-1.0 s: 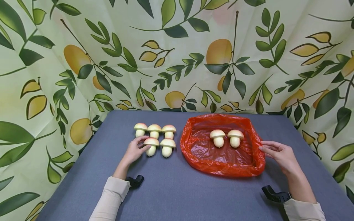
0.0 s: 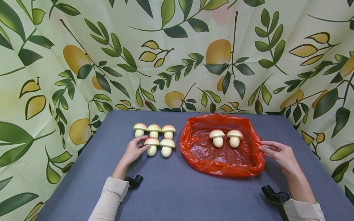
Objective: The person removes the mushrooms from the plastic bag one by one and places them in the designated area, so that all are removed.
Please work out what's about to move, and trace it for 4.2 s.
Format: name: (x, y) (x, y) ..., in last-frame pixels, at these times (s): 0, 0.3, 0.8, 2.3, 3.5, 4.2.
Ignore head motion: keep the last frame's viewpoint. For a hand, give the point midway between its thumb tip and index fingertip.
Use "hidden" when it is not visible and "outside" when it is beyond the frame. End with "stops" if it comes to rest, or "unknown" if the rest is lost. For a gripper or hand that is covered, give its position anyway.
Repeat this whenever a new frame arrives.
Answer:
left hand: (149, 142) (147, 140) (148, 138) (186, 137) (206, 139) (214, 136)

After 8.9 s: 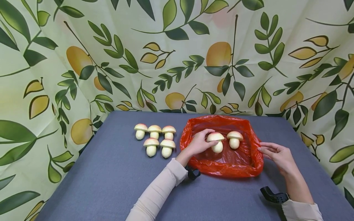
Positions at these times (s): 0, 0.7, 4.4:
cream toy mushroom with pinkish cap: (216, 141) (214, 142) (144, 145)
left hand: (219, 137) (217, 138) (144, 142)

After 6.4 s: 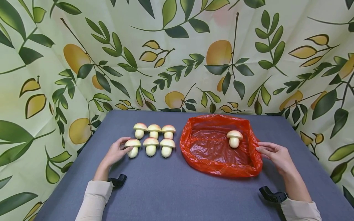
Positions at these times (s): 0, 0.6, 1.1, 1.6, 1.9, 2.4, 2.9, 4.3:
left hand: (132, 143) (131, 142) (131, 141) (130, 140) (132, 138) (148, 137) (166, 137) (209, 143)

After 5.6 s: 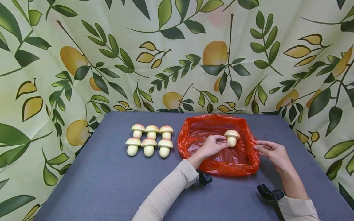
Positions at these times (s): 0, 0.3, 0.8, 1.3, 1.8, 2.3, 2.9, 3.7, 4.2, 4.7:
cream toy mushroom with pinkish cap: (232, 138) (232, 138) (232, 137) (232, 137) (232, 137) (231, 136) (233, 135) (227, 137) (223, 137) (219, 138)
left hand: (231, 143) (232, 142) (232, 142) (234, 141) (236, 144) (235, 144) (237, 142) (230, 143) (226, 143) (221, 144)

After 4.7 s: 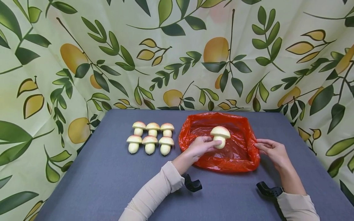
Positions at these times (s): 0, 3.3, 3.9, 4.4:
cream toy mushroom with pinkish cap: (220, 136) (174, 157) (167, 161) (164, 163)
left hand: (222, 141) (174, 163) (168, 167) (163, 169)

